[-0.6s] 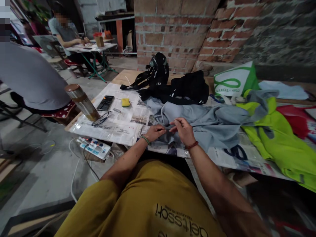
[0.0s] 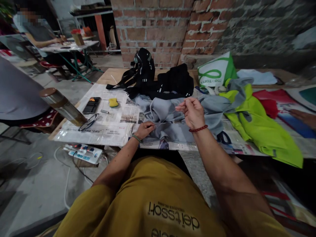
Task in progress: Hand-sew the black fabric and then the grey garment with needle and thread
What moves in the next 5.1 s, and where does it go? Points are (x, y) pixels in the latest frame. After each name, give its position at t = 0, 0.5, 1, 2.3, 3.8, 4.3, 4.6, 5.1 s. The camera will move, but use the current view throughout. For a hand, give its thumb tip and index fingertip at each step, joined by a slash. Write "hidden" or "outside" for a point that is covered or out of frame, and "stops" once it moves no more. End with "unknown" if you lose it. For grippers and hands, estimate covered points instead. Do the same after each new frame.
grey garment: (179, 117) (179, 117) (185, 113) (185, 114) (186, 115) (186, 116) (186, 115) (189, 112)
sewing needle with thread: (176, 109) (185, 111) (185, 121) (199, 120) (165, 131) (165, 130) (166, 128) (172, 121)
left hand: (155, 127)/(155, 129) (155, 128)/(155, 129) (156, 129)/(159, 125) (160, 128)/(160, 123) (163, 129)/(163, 128) (164, 131)/(165, 131) stops
right hand: (187, 98)/(186, 100) (194, 102)/(193, 104) (192, 115)/(191, 117) (211, 115)/(209, 115) (166, 132)/(164, 136) (167, 132)/(165, 134) (167, 132)/(166, 130) (174, 119)/(173, 122)

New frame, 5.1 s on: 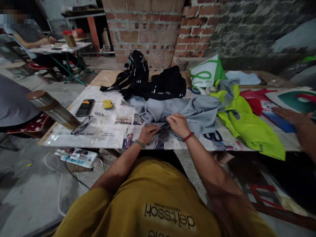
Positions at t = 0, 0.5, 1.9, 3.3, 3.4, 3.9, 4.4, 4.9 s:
grey garment: (182, 112) (180, 114) (175, 116) (179, 114) stops
sewing needle with thread: (166, 121) (160, 125) (179, 105) (158, 125) (158, 125) (160, 124) (157, 126) (167, 127)
right hand: (168, 119)/(167, 122) (160, 125)/(161, 126) (185, 96)/(185, 97) (163, 126)/(157, 128) (162, 126)/(157, 127) (159, 122)/(161, 123) (157, 124)/(158, 128) (168, 127)/(167, 127)

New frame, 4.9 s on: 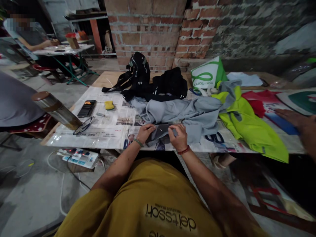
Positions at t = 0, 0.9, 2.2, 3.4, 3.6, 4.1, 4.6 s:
grey garment: (181, 115) (180, 115) (173, 115) (173, 114) (182, 115) stops
sewing needle with thread: (168, 128) (160, 129) (175, 117) (173, 123) (161, 128) (160, 133) (160, 132)
right hand: (169, 128)/(168, 129) (161, 129)/(159, 130) (188, 105)/(187, 108) (179, 114)/(178, 113) (164, 130)/(163, 129) (160, 134)/(158, 135) (160, 135)/(160, 138)

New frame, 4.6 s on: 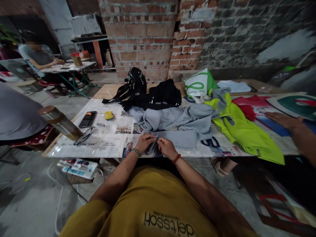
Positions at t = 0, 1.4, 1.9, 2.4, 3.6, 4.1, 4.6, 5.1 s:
grey garment: (175, 122) (176, 122) (177, 120) (182, 119) (177, 121) stops
sewing needle with thread: (157, 139) (156, 135) (161, 130) (165, 125) (157, 133) (157, 136) (159, 136) (156, 136)
right hand: (157, 141)/(157, 144) (158, 134)/(157, 135) (161, 126)/(163, 128) (169, 115)/(170, 116) (160, 133)/(156, 135) (159, 137)/(155, 137) (159, 135)/(158, 130) (156, 132)/(158, 134)

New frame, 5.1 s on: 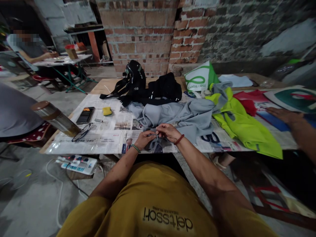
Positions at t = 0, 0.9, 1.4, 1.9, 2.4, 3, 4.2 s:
right hand: (155, 128)/(158, 130) (155, 130)/(156, 135) (156, 136)/(156, 133) (156, 133)/(155, 134) (158, 137)/(155, 133) (157, 136)/(156, 135) (160, 132)/(159, 134)

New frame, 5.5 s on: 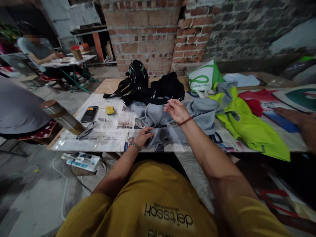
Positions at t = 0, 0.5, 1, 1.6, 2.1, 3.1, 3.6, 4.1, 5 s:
grey garment: (173, 124) (178, 118) (179, 117) (179, 117) (179, 118) (180, 116) (178, 117) (177, 117) (180, 118)
sewing needle with thread: (165, 107) (159, 132) (158, 138) (157, 137) (157, 135) (168, 128) (168, 128) (155, 135) (159, 126)
left hand: (154, 134)/(154, 130) (154, 134)/(153, 129) (154, 136)/(154, 135) (155, 139)/(156, 138) (154, 138)/(155, 137) (150, 134)/(152, 133) (152, 137)/(155, 137) stops
right hand: (168, 100)/(169, 101) (161, 132)/(160, 133) (159, 140)/(157, 142) (158, 139)/(156, 141) (160, 136)/(159, 135) (170, 132)/(166, 131) (168, 131)/(166, 128) (156, 135)/(155, 136) (160, 123)/(160, 124)

